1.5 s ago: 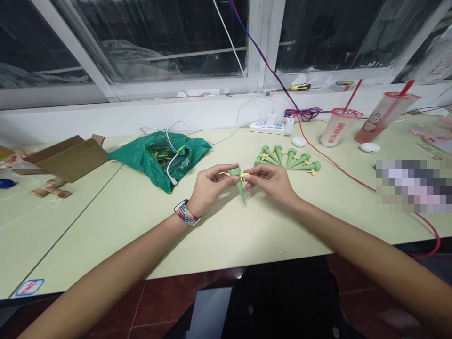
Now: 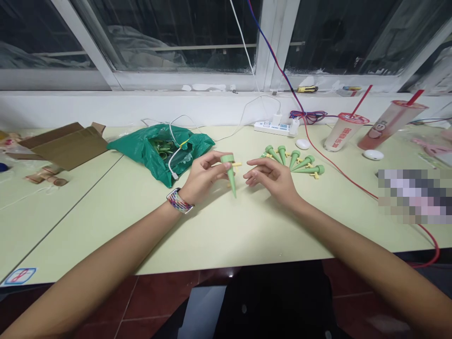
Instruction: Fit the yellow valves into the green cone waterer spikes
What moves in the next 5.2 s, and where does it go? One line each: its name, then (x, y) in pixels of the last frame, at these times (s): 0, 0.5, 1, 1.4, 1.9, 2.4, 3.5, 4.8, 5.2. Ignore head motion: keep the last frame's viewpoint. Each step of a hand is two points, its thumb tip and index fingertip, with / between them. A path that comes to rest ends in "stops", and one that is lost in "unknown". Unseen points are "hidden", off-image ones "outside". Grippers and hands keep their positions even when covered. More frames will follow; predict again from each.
green cone waterer spike: (231, 173) (217, 165) (229, 179) (231, 181) (233, 182) (234, 183) (234, 184) (231, 181) (236, 184)
small yellow valve piece: (238, 164) (234, 187) (241, 174) (249, 172) (246, 176) (245, 177) (246, 178) (250, 190) (252, 178)
left hand: (232, 165)/(231, 158) (219, 155)/(217, 155) (235, 171)/(235, 165) (237, 173)/(236, 166) (237, 174)/(237, 167) (239, 175)/(238, 168) (239, 177)/(239, 169) (236, 174)/(236, 166) (241, 180)/(238, 170)
right hand: (252, 172)/(247, 167) (240, 195)/(230, 197) (254, 176)/(241, 178) (248, 174)/(251, 172) (246, 178)/(249, 177) (244, 181)/(246, 178) (249, 174)/(251, 187) (251, 193)/(250, 193) (249, 181)/(252, 181)

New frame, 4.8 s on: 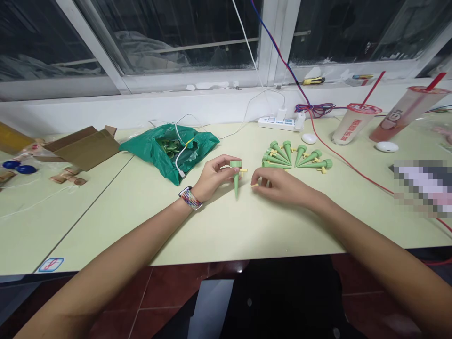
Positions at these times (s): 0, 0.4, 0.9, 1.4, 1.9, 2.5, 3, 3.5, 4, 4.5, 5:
green cone waterer spike: (236, 177) (240, 180) (242, 183) (242, 183) (245, 186) (245, 186) (243, 186) (243, 192) (247, 192) (246, 185) (248, 189)
small yellow valve piece: (254, 186) (256, 173) (254, 176) (250, 177) (252, 180) (253, 178) (251, 179) (250, 180) (253, 181) stops
left hand: (240, 169)/(240, 162) (245, 175)/(243, 166) (249, 179)/(242, 168) (251, 180)/(243, 169) (252, 183)/(245, 171) (253, 181)/(244, 170) (252, 180)/(244, 170) (251, 180)/(248, 178) (255, 181)/(249, 178) (256, 183)/(243, 172) (253, 171)/(255, 183)
right hand: (255, 189)/(255, 188) (253, 176)/(257, 176) (251, 180)/(254, 179) (252, 178)/(254, 183) (254, 176)/(263, 190) (258, 171)/(265, 185) (254, 177)/(258, 185) (252, 180)/(254, 186) (254, 178)/(260, 187) (254, 177)/(261, 187) (258, 176)/(260, 185)

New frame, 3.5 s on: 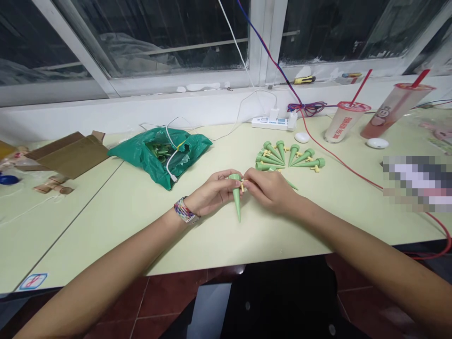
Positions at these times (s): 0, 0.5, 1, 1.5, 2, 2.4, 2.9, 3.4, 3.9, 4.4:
green cone waterer spike: (237, 195) (241, 195) (240, 188) (241, 193) (238, 192) (234, 185) (237, 188) (241, 186) (235, 177) (235, 176)
left hand: (245, 183)/(242, 180) (248, 184)/(242, 181) (249, 186)/(237, 175) (246, 174)/(249, 186) (252, 187)/(246, 191) (252, 188)/(243, 190) (254, 191)/(249, 193) (249, 180)/(249, 188) (251, 183)/(235, 189) (250, 182)/(238, 187)

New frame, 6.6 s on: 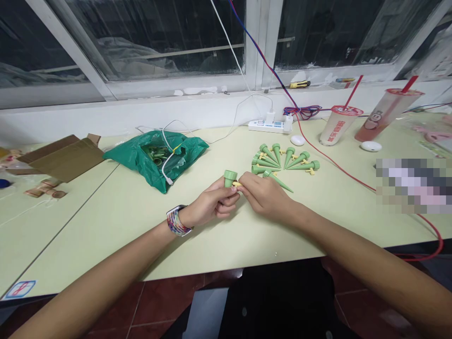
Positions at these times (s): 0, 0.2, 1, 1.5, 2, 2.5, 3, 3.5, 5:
green cone waterer spike: (230, 180) (229, 180) (230, 183) (235, 191) (310, 169) (307, 178) (306, 179) (306, 177) (309, 175)
small yellow valve piece: (238, 185) (237, 185) (238, 186) (242, 193) (303, 170) (307, 180) (306, 183) (307, 183) hidden
green cone waterer spike: (277, 180) (277, 180) (277, 180) (277, 180) (277, 180) (277, 180) (277, 180) (277, 180) (278, 195)
left hand: (241, 189)/(233, 193) (239, 190)/(228, 192) (245, 198)/(234, 195) (236, 202)/(239, 192) (227, 176)/(227, 174) (230, 179)/(229, 180) (231, 180)/(230, 180) (231, 180)/(230, 182) (232, 184)/(231, 183)
right hand: (240, 187)/(243, 194) (239, 188)/(244, 194) (238, 191)/(248, 196) (249, 190)/(230, 186) (307, 173)/(309, 164) (316, 187)/(312, 177) (318, 185)/(311, 179) (318, 184)/(312, 176) (290, 187)/(277, 188)

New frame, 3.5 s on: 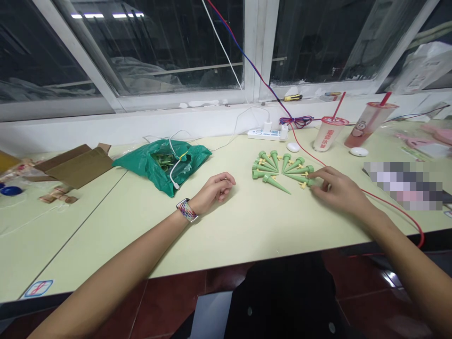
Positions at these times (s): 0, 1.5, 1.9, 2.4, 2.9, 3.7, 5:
green cone waterer spike: (275, 184) (278, 195) (280, 192) (289, 189) (290, 187) stops
left hand: (234, 184)/(233, 185) (235, 187)/(234, 186) (235, 186)/(234, 187) (235, 187)/(234, 188) (235, 188)/(239, 188) (233, 194)/(241, 185) (232, 191)/(242, 185)
right hand: (314, 186)/(308, 179) (288, 190)/(276, 191) (282, 197)/(280, 190) (296, 191)/(287, 186) (302, 192)/(292, 181) (243, 210)/(250, 215) (242, 209)/(248, 215)

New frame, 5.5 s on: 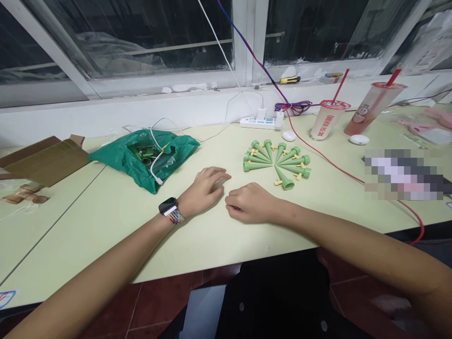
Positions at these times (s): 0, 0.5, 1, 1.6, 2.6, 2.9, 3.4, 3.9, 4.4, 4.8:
green cone waterer spike: (285, 180) (285, 180) (285, 180) (285, 180) (285, 180) (285, 180) (285, 180) (283, 179) (285, 180) (292, 168)
right hand: (231, 206)/(236, 211) (231, 206)/(236, 211) (230, 206)/(237, 211) (230, 206)/(237, 211) (229, 205)/(236, 210) (229, 205)/(235, 210) (229, 206)/(236, 211) (288, 189)/(284, 173) (286, 188)/(283, 179) (288, 165)/(289, 167)

